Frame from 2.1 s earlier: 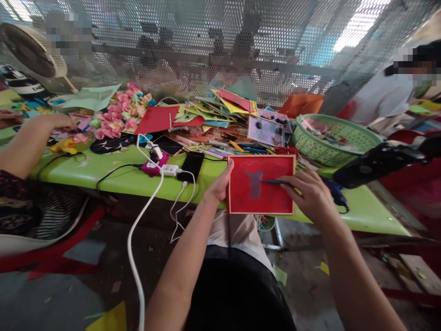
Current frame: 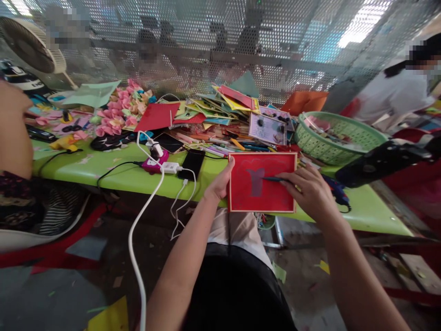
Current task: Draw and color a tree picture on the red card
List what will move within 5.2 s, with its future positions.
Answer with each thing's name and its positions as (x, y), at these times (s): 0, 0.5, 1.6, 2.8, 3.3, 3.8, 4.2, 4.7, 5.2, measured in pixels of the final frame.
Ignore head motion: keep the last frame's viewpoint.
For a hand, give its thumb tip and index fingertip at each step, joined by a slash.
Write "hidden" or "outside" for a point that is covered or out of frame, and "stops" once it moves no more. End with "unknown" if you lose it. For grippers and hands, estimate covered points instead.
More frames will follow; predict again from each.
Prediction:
blue coloring pen: (278, 179) (278, 180) (278, 187) (278, 192) (276, 196) stops
right hand: (283, 182)/(273, 179) (285, 179)/(276, 177) (284, 184)/(276, 183) (283, 193)/(274, 191) (282, 197)/(272, 195) stops

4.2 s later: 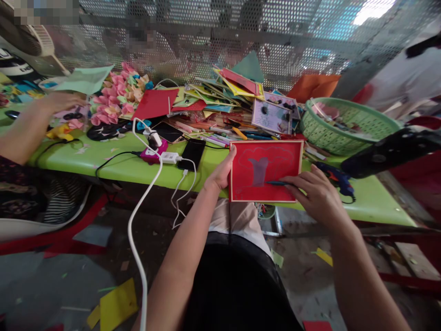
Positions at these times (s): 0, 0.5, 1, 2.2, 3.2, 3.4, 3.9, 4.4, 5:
blue coloring pen: (278, 183) (279, 186) (277, 186) (280, 182) (284, 166) (282, 171) (283, 167) (282, 169) (282, 172)
right hand: (286, 186)/(276, 183) (286, 186)/(276, 184) (283, 187)/(274, 185) (286, 182)/(277, 179) (290, 169)/(280, 166) (289, 170)/(280, 168) (290, 168)/(280, 166) (289, 171)/(280, 169) (288, 173)/(280, 171)

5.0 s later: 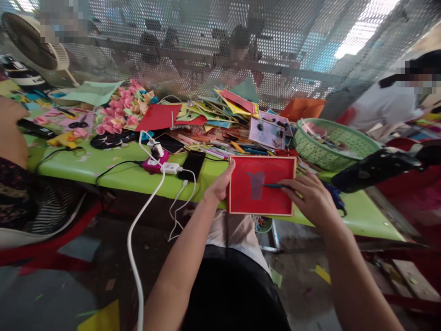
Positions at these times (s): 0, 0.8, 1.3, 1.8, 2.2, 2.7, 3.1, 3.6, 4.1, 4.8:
blue coloring pen: (278, 186) (280, 180) (278, 183) (277, 179) (277, 182) (277, 194) (275, 192) (275, 193) (275, 197) (278, 182)
right hand: (283, 187)/(276, 185) (286, 183)/(277, 180) (284, 181)/(276, 179) (283, 180)/(275, 178) (282, 183)/(275, 181) (281, 191)/(273, 190) (281, 191)/(272, 190) (280, 194)/(272, 193) (281, 196)/(272, 195) (286, 182)/(277, 179)

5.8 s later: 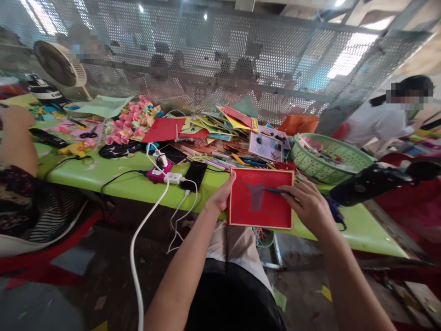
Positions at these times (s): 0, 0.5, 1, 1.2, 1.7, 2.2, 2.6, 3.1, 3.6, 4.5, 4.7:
blue coloring pen: (278, 191) (276, 188) (277, 193) (278, 191) (278, 193) (279, 190) (278, 191) (277, 200) (279, 193) (277, 198) (278, 198)

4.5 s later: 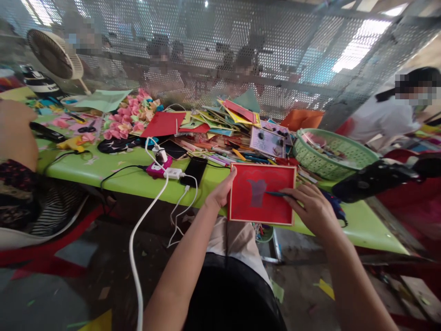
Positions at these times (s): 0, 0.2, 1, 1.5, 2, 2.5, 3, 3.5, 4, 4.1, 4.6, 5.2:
blue coloring pen: (278, 194) (279, 194) (278, 197) (278, 197) (276, 206) (277, 206) (279, 198) (280, 194) (281, 188) (281, 188) (279, 200) (278, 197)
right hand: (285, 195)/(277, 193) (285, 195)/(277, 193) (285, 199)/(276, 198) (285, 200)/(276, 198) (283, 206)/(275, 204) (284, 208)/(275, 205) (286, 201)/(277, 197) (286, 194)/(277, 191) (288, 190)/(280, 187) (288, 191)/(279, 187) (285, 199)/(276, 197) (286, 200)/(278, 197)

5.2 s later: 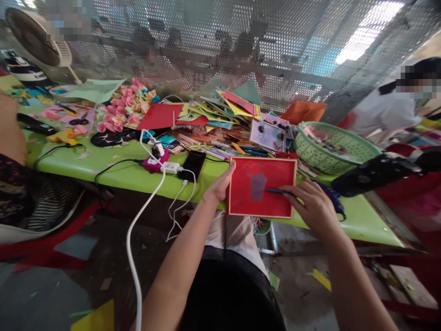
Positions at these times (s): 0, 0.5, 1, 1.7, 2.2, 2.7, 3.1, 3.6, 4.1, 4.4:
blue coloring pen: (278, 191) (281, 182) (281, 185) (281, 189) (280, 191) (281, 182) (280, 183) (278, 197) (279, 196) (281, 185)
right hand: (286, 194)/(277, 192) (289, 185)/(282, 181) (287, 185)/(280, 183) (287, 189)/(280, 187) (286, 190)/(277, 188) (288, 186)/(281, 182) (288, 187)/(280, 182) (284, 197)/(275, 194) (285, 196)/(277, 194) (288, 187)/(280, 184)

